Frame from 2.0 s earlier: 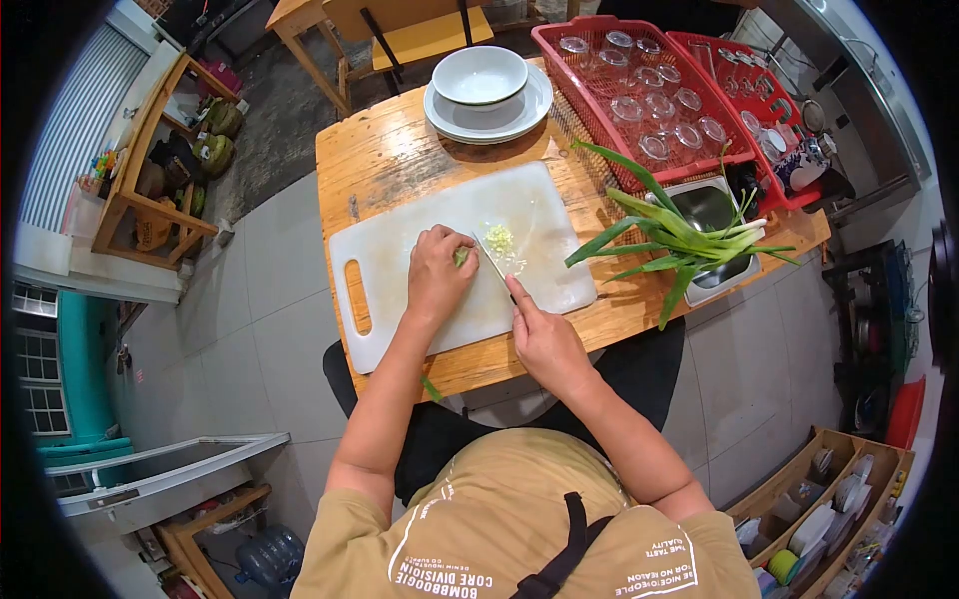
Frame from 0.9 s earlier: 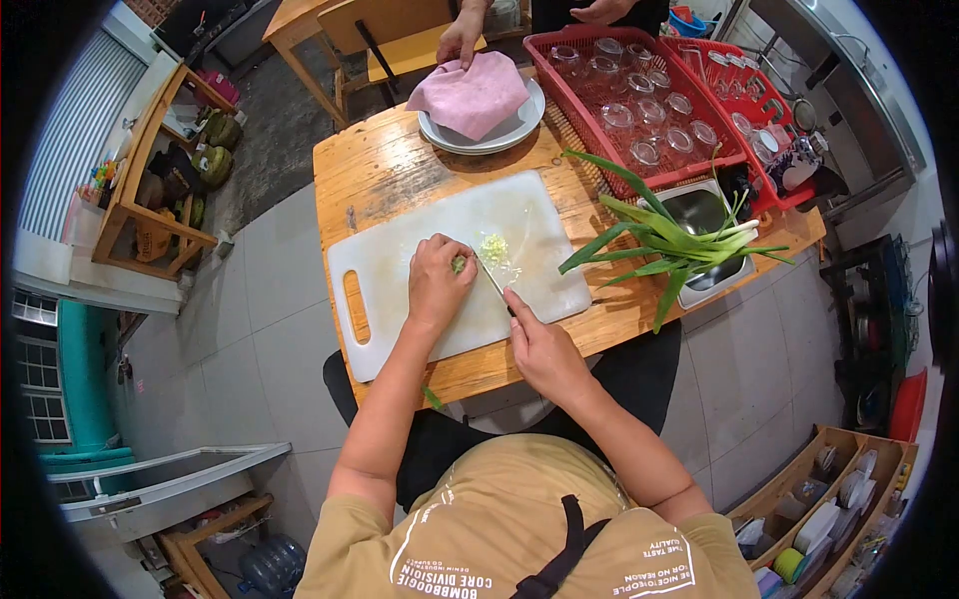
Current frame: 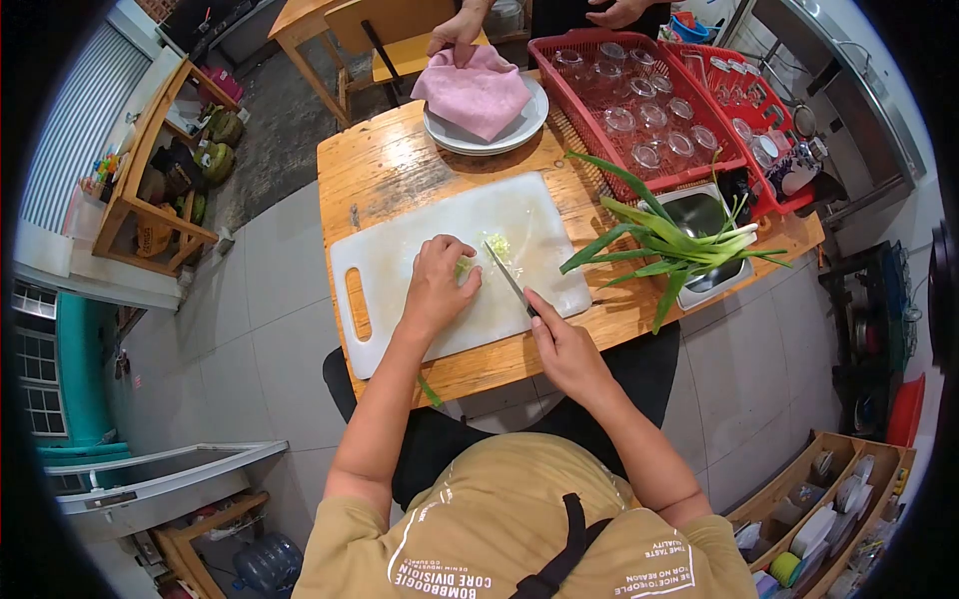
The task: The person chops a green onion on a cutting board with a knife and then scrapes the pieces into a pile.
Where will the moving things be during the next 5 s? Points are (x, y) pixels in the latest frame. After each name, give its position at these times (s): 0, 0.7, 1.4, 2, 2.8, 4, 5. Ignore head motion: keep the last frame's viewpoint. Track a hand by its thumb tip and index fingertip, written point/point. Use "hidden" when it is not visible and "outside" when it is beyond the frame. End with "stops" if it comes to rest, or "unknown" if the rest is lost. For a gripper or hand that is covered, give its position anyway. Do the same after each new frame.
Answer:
black-handled kitchen knife: (515, 288) (513, 313) (508, 297) (524, 285) (535, 300) (536, 304) (551, 300)
left hand: (476, 269)/(468, 255) (484, 284)/(480, 281) (482, 276)/(479, 273) (477, 281)/(501, 259) (471, 272)/(501, 249) unknown
right hand: (533, 319)/(528, 286) (528, 344)/(521, 306) (519, 328)/(515, 290) (533, 323)/(527, 283) (551, 318)/(540, 300) (552, 318)/(539, 302) (563, 321)/(558, 302)

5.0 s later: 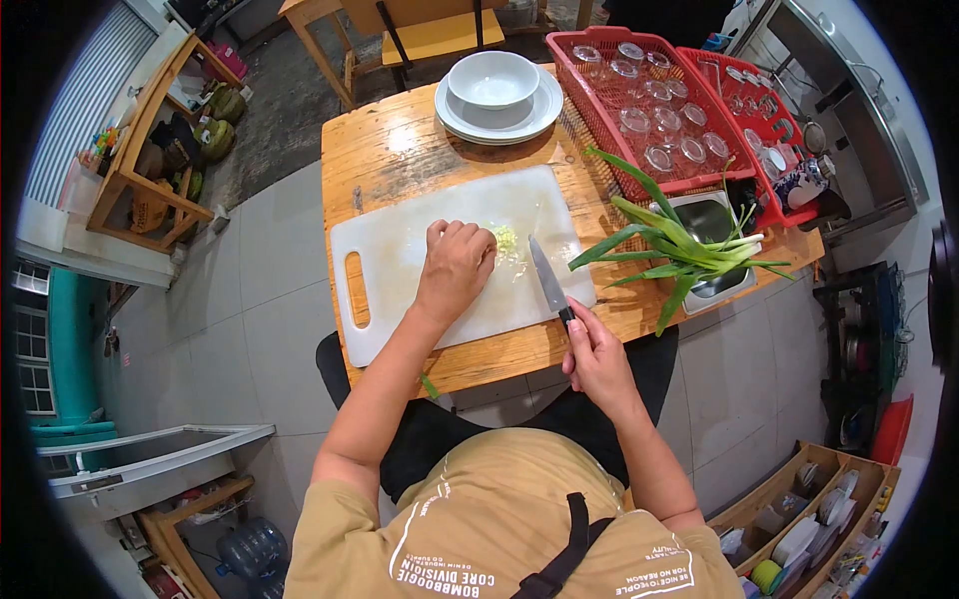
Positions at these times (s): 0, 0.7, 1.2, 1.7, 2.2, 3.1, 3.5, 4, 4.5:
black-handled kitchen knife: (557, 297) (536, 313) (536, 281) (534, 266) (526, 278) (519, 283) stops
left hand: (486, 252)/(487, 245) (474, 255)/(476, 249) (466, 251)/(463, 237) (459, 250)/(456, 240) (466, 245)/(465, 237) (479, 256)/(478, 247) (482, 253)/(480, 246) stops
right hand: (570, 319)/(564, 298) (550, 341)/(550, 311) (539, 296)/(543, 271) (545, 288)/(548, 265) (540, 298)/(543, 277) (533, 314)/(531, 280) (532, 312)/(531, 282) (534, 313)/(533, 281) (527, 317)/(523, 281)

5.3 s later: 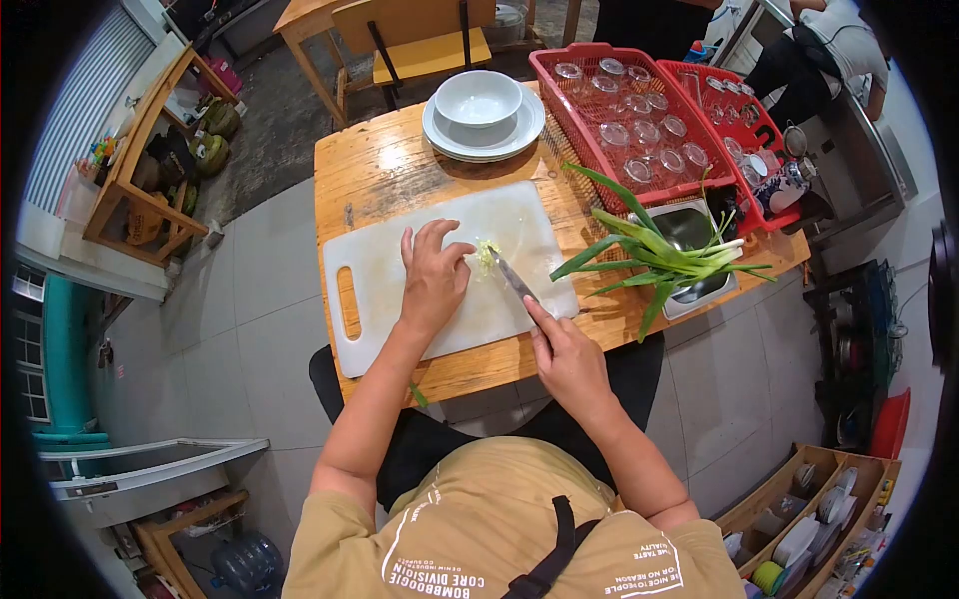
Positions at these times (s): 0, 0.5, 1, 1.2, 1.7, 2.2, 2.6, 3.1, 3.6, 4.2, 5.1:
black-handled kitchen knife: (523, 292) (524, 295) (519, 299) (513, 299) (520, 299) (520, 295) (511, 304) (533, 290) (529, 278) (521, 304) (519, 314)
single green onion stalk: (426, 295) (426, 295) (426, 295) (426, 295) (426, 295) (426, 295) (426, 295) (426, 295) (426, 295) (422, 301) (411, 309)
left hand: (461, 257)/(467, 249) (463, 269)/(486, 255) (468, 262)/(479, 247) (466, 262)/(477, 248) (463, 269)/(479, 258) (459, 285)/(472, 283) (463, 280)/(484, 259) (467, 271)/(477, 251) (461, 271)/(458, 263) (466, 261)/(464, 234) (443, 272)/(437, 253)
right hand: (535, 332)/(528, 295) (534, 338)/(526, 301) (531, 328)/(529, 299) (529, 330)/(526, 303) (531, 329)/(529, 302) (532, 321)/(530, 295) (529, 326)/(524, 303) (541, 316)/(540, 292) (539, 300)/(542, 273) (536, 335)/(536, 303) (530, 339)/(532, 309)

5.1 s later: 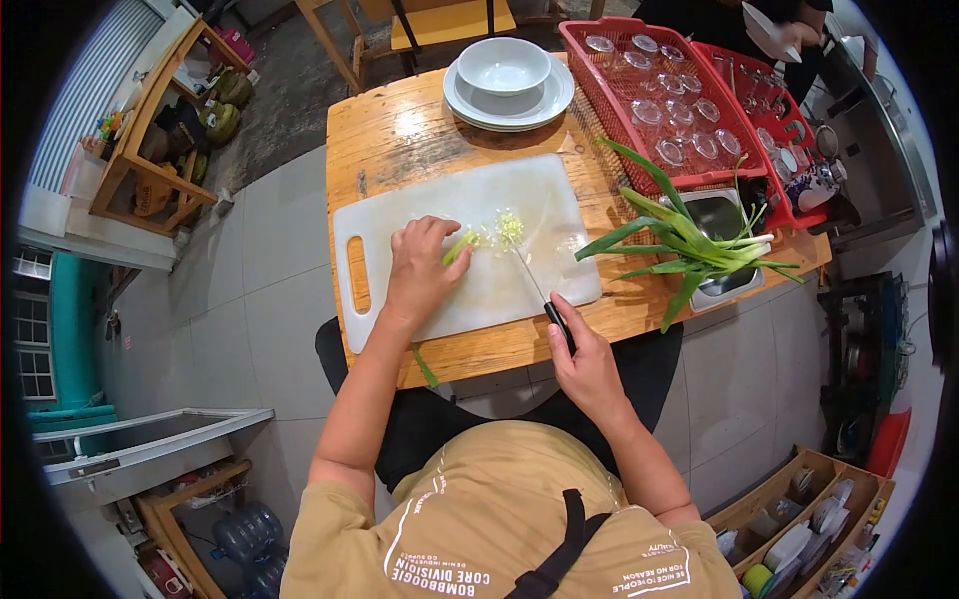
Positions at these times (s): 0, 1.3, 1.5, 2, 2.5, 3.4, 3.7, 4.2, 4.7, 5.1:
black-handled kitchen knife: (541, 295) (511, 296) (502, 310) (526, 292) (525, 290) (527, 293) (512, 284) (505, 282) (519, 292) (509, 281)
left hand: (461, 246)/(455, 225) (450, 253)/(451, 235) (453, 253)/(453, 235) (456, 251)/(456, 235) (472, 236)/(466, 227) (476, 247)/(473, 240) stops
right hand: (551, 323)/(554, 291) (525, 322)/(525, 293) (517, 333)/(516, 305) (535, 317)/(537, 288) (534, 314)/(536, 290) (538, 322)/(539, 287) (526, 317)/(523, 277) (515, 323)/(515, 275) (529, 333)/(530, 284) (520, 319)/(516, 275)

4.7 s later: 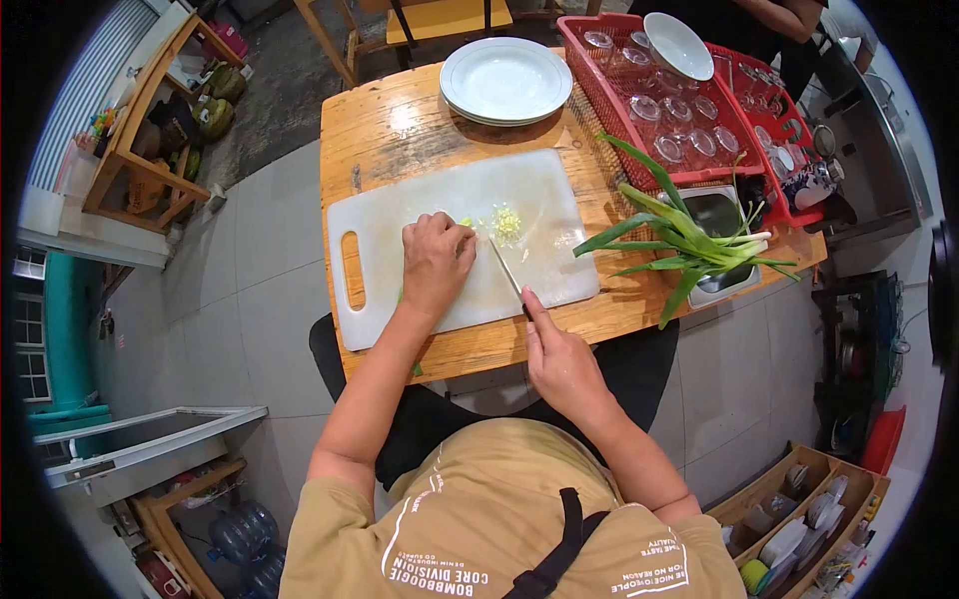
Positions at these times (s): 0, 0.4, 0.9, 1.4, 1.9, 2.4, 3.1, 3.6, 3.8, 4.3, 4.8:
black-handled kitchen knife: (517, 288) (506, 277) (505, 280) (504, 280) (508, 290) (507, 278) (517, 266) (523, 270) (513, 269) (511, 271) (523, 276)
right hand: (527, 329)/(528, 280) (518, 315)/(514, 270) (517, 316)/(517, 273) (514, 315)/(512, 272) (524, 337)/(526, 289) (519, 320)/(517, 275) (527, 307)/(529, 262) (535, 309)/(536, 263) (523, 304)/(524, 259) (522, 315)/(527, 266) (534, 314)/(533, 270)

